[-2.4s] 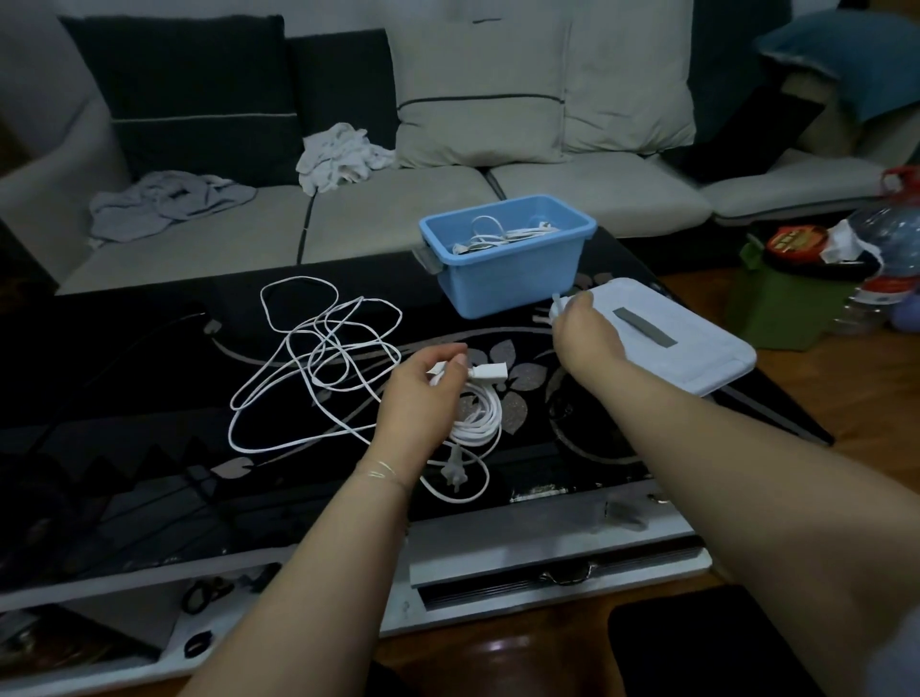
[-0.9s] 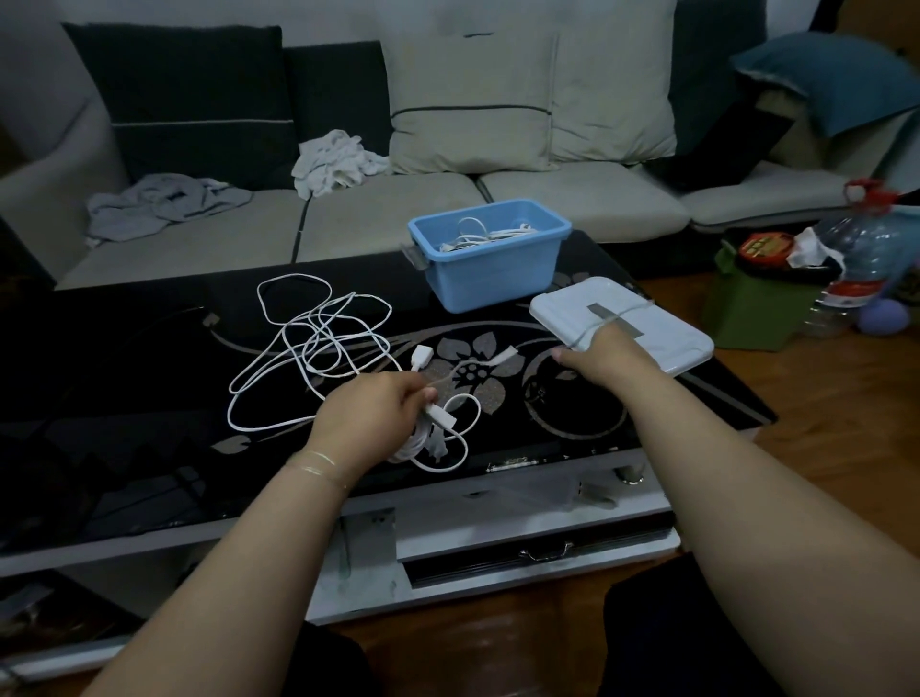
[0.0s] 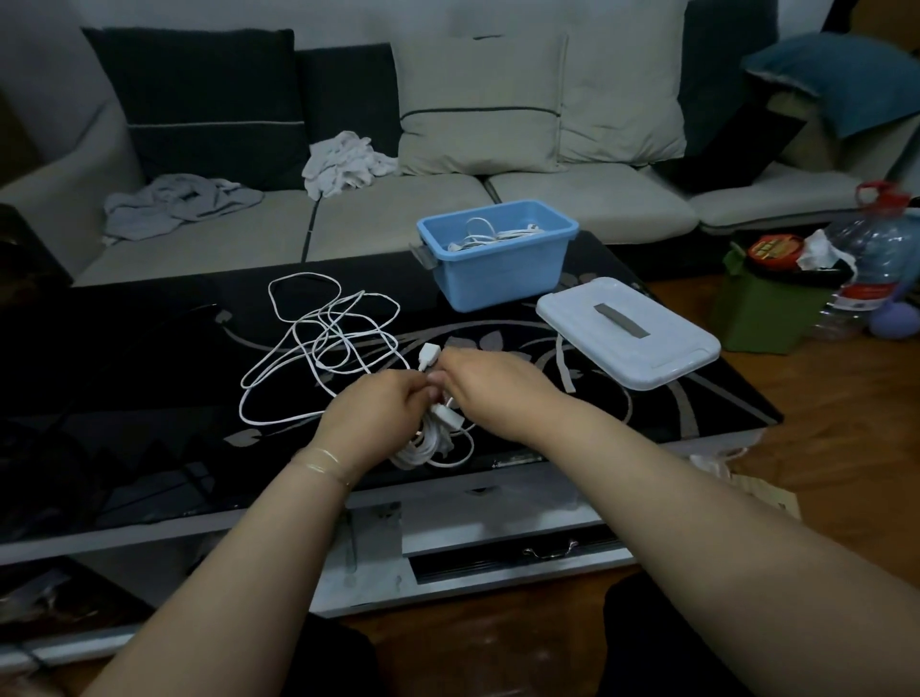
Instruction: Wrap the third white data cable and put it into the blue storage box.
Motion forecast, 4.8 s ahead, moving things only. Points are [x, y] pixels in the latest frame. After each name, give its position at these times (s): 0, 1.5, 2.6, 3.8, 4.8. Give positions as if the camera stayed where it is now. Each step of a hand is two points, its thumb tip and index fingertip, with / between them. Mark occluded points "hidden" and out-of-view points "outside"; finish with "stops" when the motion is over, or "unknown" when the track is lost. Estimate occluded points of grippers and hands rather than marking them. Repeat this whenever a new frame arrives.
coiled white cable: [425, 438] [432, 410] [456, 425] [441, 433] [426, 416]
white cable tie strap: hidden [426, 383] hidden [420, 372] [400, 348]
left hand: [433, 384]/[437, 402] [399, 341]/[411, 380] [466, 395]/[452, 389] [437, 400]/[439, 413] [438, 382]/[432, 380]
right hand: [431, 371]/[448, 373] [416, 332]/[440, 358] [443, 359]/[447, 395] [418, 391]/[415, 361] [412, 364]/[402, 325]

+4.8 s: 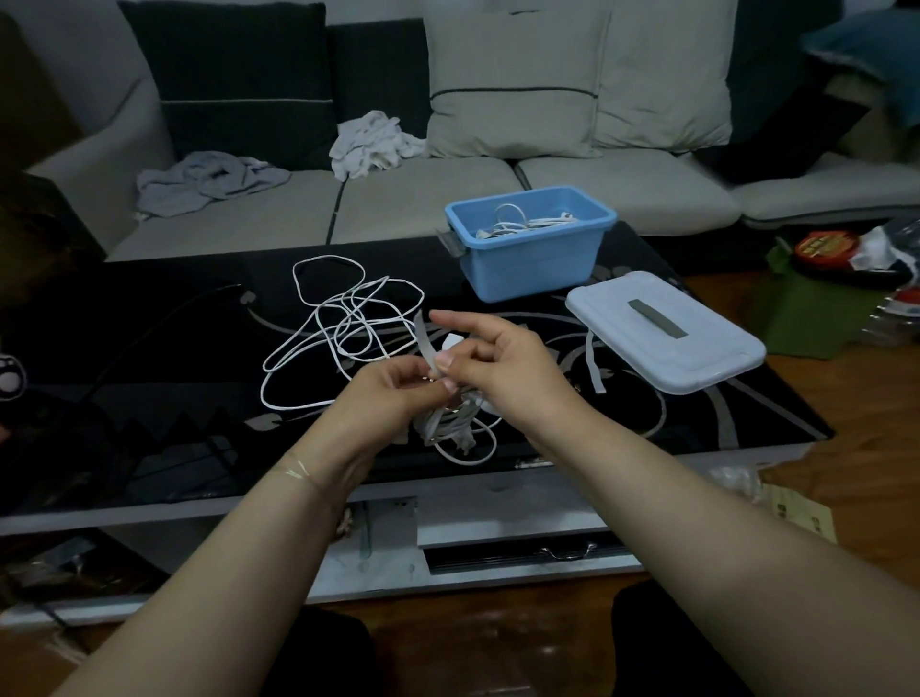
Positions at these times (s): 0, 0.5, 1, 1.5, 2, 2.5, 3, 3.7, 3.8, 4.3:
coiled white cable: [450, 414] [428, 401] [437, 413] [443, 412] [472, 417] [467, 429] [460, 437] [441, 401] [427, 377] [411, 356]
white cable tie strap: [425, 342] [419, 316] [407, 314] [417, 316] [447, 353] [453, 384] [453, 411] [427, 366] hidden hidden
left hand: [464, 380]/[457, 376] [431, 341]/[446, 357] [422, 340]/[446, 347] [432, 338]/[445, 346] [445, 355]/[458, 348] [446, 358]/[457, 366] [451, 386]/[463, 372] [439, 376]/[426, 371] [427, 359]/[422, 358] [453, 352]/[457, 342]
right hand: [437, 359]/[429, 317] [416, 362]/[410, 297] [425, 360]/[430, 316] [427, 353]/[447, 319] [432, 355]/[456, 339] [447, 365]/[456, 354] [465, 364]/[461, 372] [471, 303]/[432, 354] [465, 321]/[435, 339] [435, 329]/[433, 343]

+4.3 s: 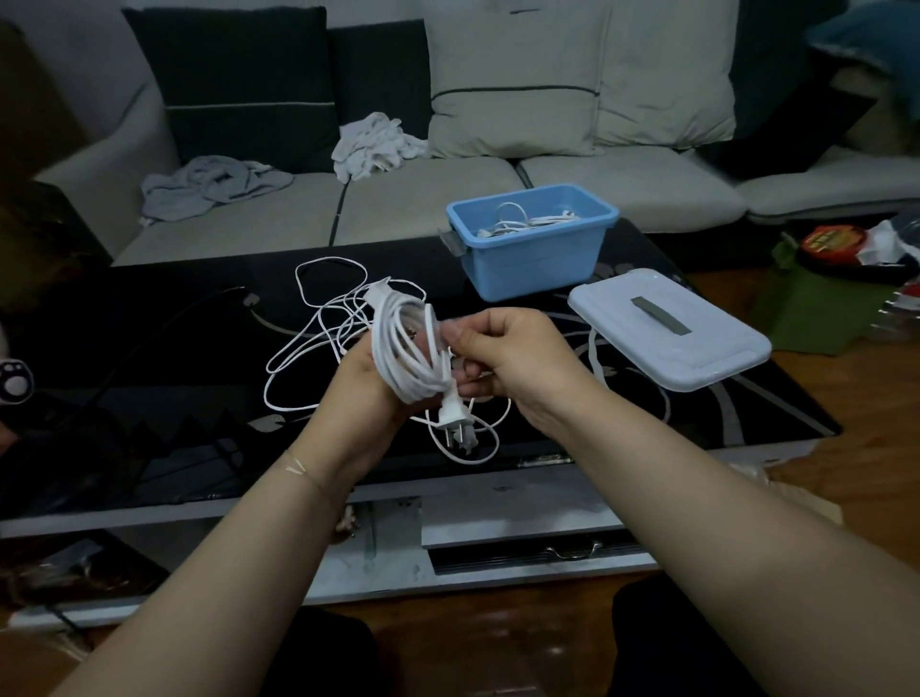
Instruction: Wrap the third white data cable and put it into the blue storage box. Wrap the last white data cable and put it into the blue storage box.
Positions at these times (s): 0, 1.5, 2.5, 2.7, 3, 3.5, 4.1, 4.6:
coiled white cable: [413, 352] [527, 169] [488, 225] [499, 225] stops
long white cable with plug: [331, 331] [331, 331] [331, 331] [331, 331] [331, 331] [331, 331] [339, 329] [349, 334]
left hand: [456, 350]/[460, 340] [392, 310]/[402, 313] [403, 333]/[407, 334] [409, 344]/[410, 342] [393, 380]/[400, 347] [397, 387]/[410, 367] [455, 347]/[448, 393] [435, 353]/[430, 385]
right hand: [438, 327]/[436, 341] [510, 173]/[530, 181] [496, 218]/[492, 213] [476, 240]/[470, 227] [443, 320]/[438, 309] [485, 403]/[459, 398] [451, 383]/[451, 365] [445, 359]/[464, 390]

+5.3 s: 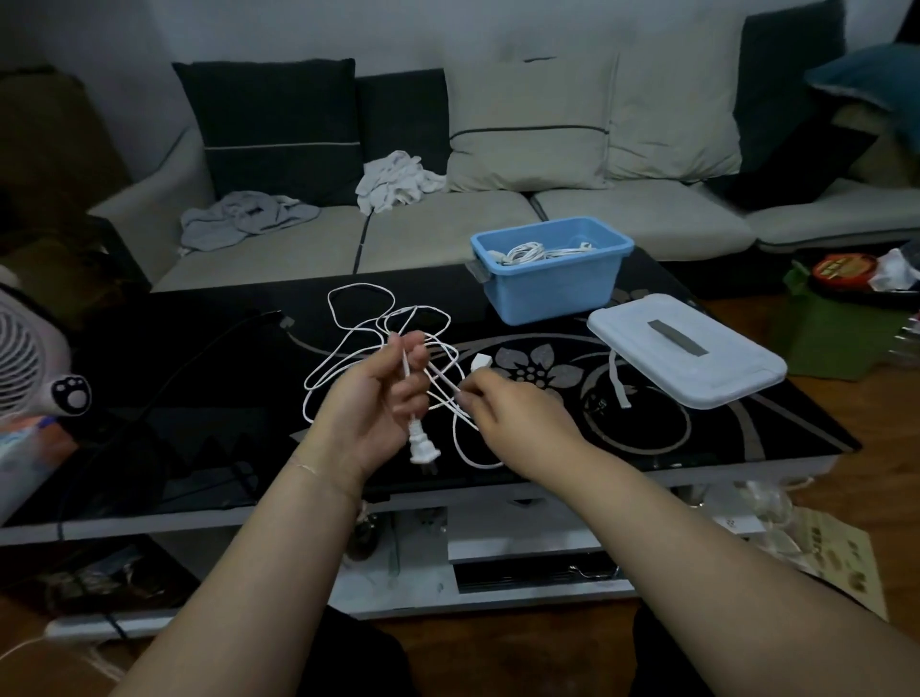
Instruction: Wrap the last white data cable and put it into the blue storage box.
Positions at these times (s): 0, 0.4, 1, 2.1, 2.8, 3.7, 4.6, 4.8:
long white cable with plug: [408, 365] [407, 376] [395, 363] [430, 389] [456, 396] [424, 398] [478, 406] [465, 405]
left hand: [408, 336]/[428, 339] [378, 328]/[407, 345] [469, 365]/[470, 406] [419, 330]/[446, 342] [480, 370]/[482, 431] [403, 337]/[434, 346] [478, 366]/[492, 415] [462, 342]/[476, 384]
right hand: [457, 389]/[460, 390] [420, 431]/[420, 426] [465, 391]/[495, 392] [445, 423]/[462, 430] [483, 387]/[533, 391] [435, 421]/[455, 431] [500, 354]/[515, 371] [500, 341]/[505, 370]

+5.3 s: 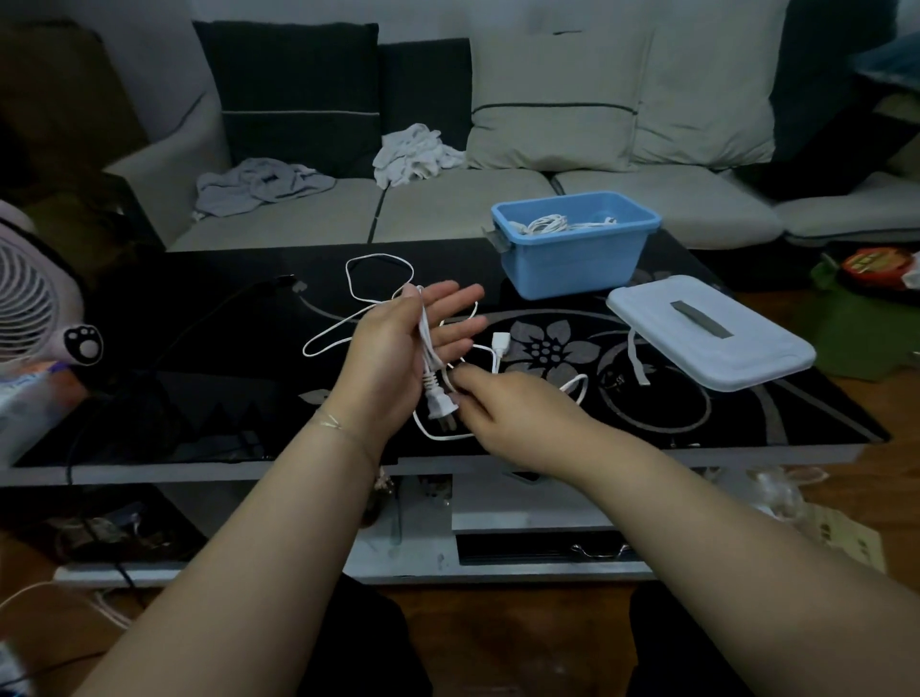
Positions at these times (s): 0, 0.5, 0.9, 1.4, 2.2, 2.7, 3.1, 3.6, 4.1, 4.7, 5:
long white cable with plug: [433, 359] [452, 317] [455, 328] [493, 377] [440, 358] [454, 331] [494, 384] [491, 384] [456, 370] [437, 357] [440, 306]
left hand: [414, 283]/[460, 286] [462, 311]/[477, 297] [514, 324]/[526, 376] [490, 324]/[494, 380] [421, 290]/[455, 288] [478, 289]/[483, 296] [538, 351]/[502, 384] [500, 325]/[511, 378] [447, 292]/[499, 313] [430, 291]/[436, 283] [469, 314]/[462, 297]
right hand: [447, 392]/[453, 393] [457, 392]/[470, 398] [502, 355]/[500, 365] [490, 342]/[531, 363] [464, 387]/[451, 365] [456, 399]/[445, 389] [490, 355]/[497, 389] [496, 318]/[509, 352] [492, 321]/[474, 340] [446, 393]/[456, 394] [437, 420]/[433, 403]

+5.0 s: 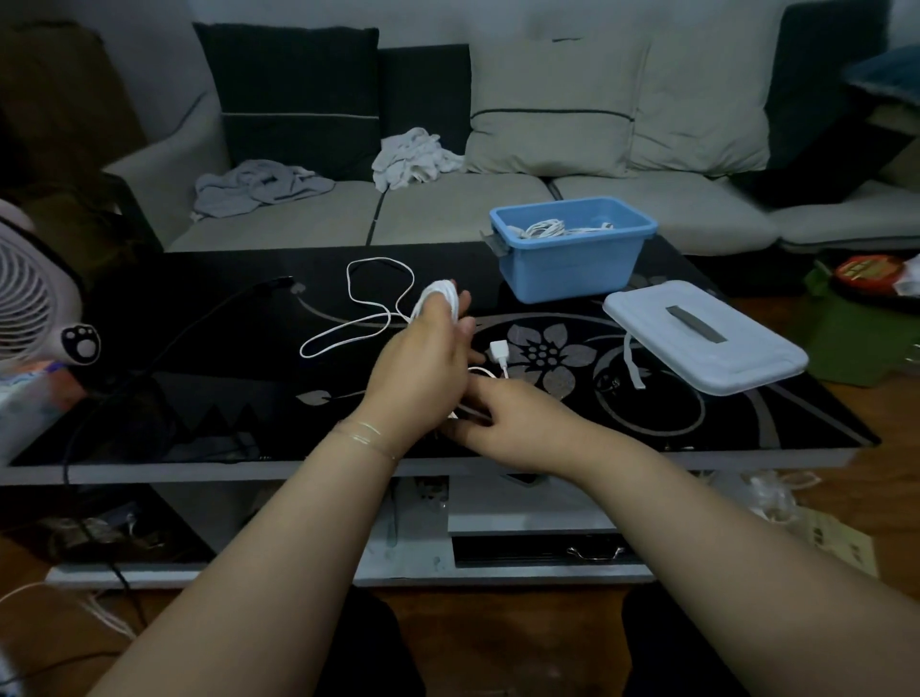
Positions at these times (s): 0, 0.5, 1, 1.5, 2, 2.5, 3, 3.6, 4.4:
long white cable with plug: [438, 309] [487, 394] [488, 397] [424, 348] [429, 372] [479, 436] [493, 403] [475, 409] [409, 338]
left hand: [467, 317]/[461, 300] [491, 321]/[473, 385] [493, 326]/[515, 370] [390, 282]/[442, 283] [429, 299]/[434, 294] [507, 314]/[509, 382] [505, 341]/[519, 390] [472, 312]/[488, 359] [377, 282]/[431, 286]
right hand: [435, 421]/[430, 405] [481, 356]/[503, 375] [498, 308]/[493, 362] [463, 349]/[471, 400] [435, 408]/[473, 419] [482, 375]/[481, 400] [486, 353]/[518, 363] [486, 317]/[468, 364] [451, 355]/[441, 382]

